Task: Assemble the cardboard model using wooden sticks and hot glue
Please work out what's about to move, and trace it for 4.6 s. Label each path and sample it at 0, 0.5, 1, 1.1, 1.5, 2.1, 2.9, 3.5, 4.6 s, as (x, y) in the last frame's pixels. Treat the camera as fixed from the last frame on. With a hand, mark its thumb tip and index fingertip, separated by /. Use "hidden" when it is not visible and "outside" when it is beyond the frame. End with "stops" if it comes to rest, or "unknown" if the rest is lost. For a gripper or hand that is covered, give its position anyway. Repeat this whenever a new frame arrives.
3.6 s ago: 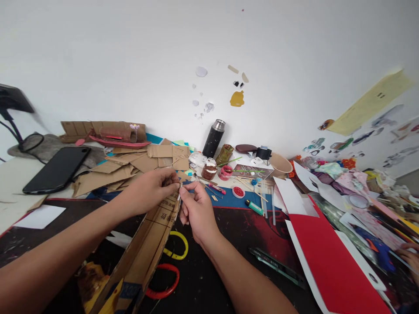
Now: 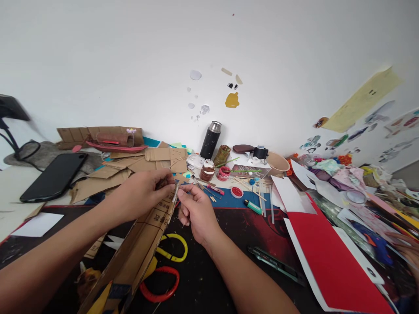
long folded cardboard boat model: (137, 249) (137, 250) (138, 249) (138, 249) (140, 244) (143, 242) (137, 244) stops

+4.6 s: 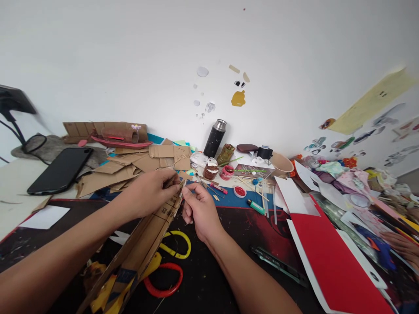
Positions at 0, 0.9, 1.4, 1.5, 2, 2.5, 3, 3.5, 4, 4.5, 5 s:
long folded cardboard boat model: (142, 240) (141, 239) (141, 240) (141, 239) (142, 240) (145, 240) (145, 241) (147, 240) (154, 237) (161, 229) (159, 225)
right hand: (181, 186)/(184, 193) (180, 186)/(183, 194) (180, 186)/(183, 194) (180, 186)/(183, 194) (181, 186)/(184, 194) (181, 185)/(185, 194) (182, 185)/(185, 194) (182, 184)/(187, 194) (187, 181)/(188, 192) (191, 178)/(187, 190) (185, 182)/(182, 191)

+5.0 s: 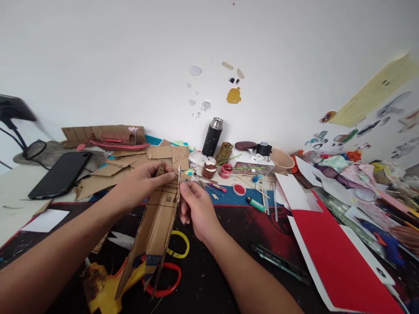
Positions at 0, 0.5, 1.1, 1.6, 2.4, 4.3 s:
left hand: (181, 173)/(172, 179) (172, 158)/(169, 165) (165, 164)/(156, 173) (166, 163)/(159, 173) (163, 156)/(157, 168) unknown

